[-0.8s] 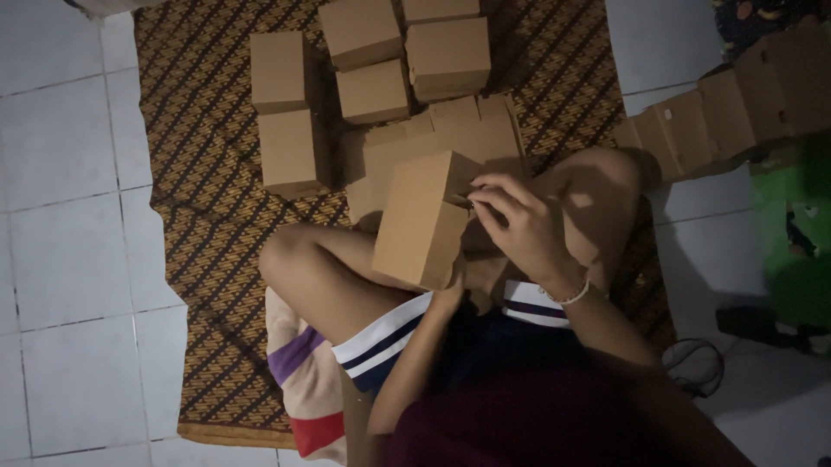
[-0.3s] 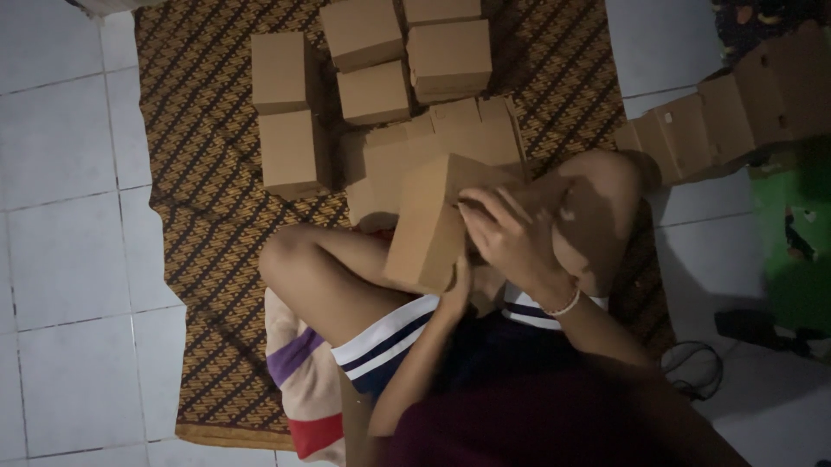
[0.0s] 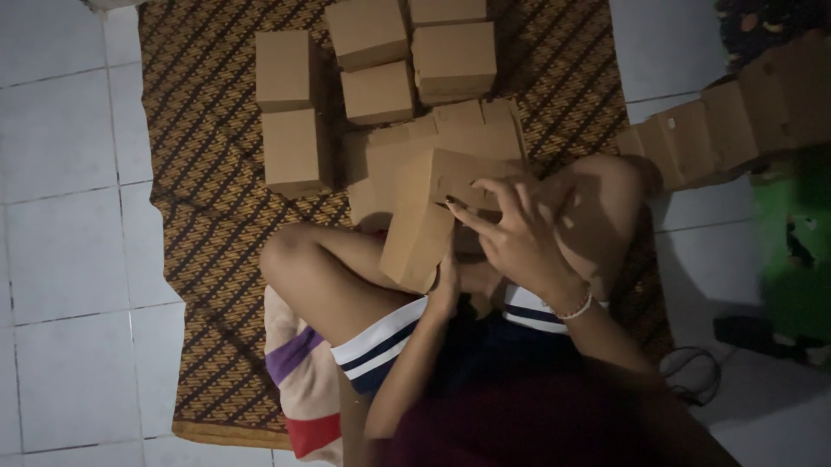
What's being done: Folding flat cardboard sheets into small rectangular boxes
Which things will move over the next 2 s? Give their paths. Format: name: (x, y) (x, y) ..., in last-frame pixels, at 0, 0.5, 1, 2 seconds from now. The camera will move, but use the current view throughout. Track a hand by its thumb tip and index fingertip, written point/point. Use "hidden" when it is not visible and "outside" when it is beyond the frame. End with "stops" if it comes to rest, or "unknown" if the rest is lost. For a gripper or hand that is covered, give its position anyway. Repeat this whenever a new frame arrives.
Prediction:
left hand: (455, 245)/(448, 225) (447, 229)/(441, 217) (445, 202)/(438, 199) (521, 230)/(507, 228)
right hand: (483, 222)/(457, 211) (467, 236)/(453, 222) (468, 221)/(483, 204) (482, 188)/(484, 187)

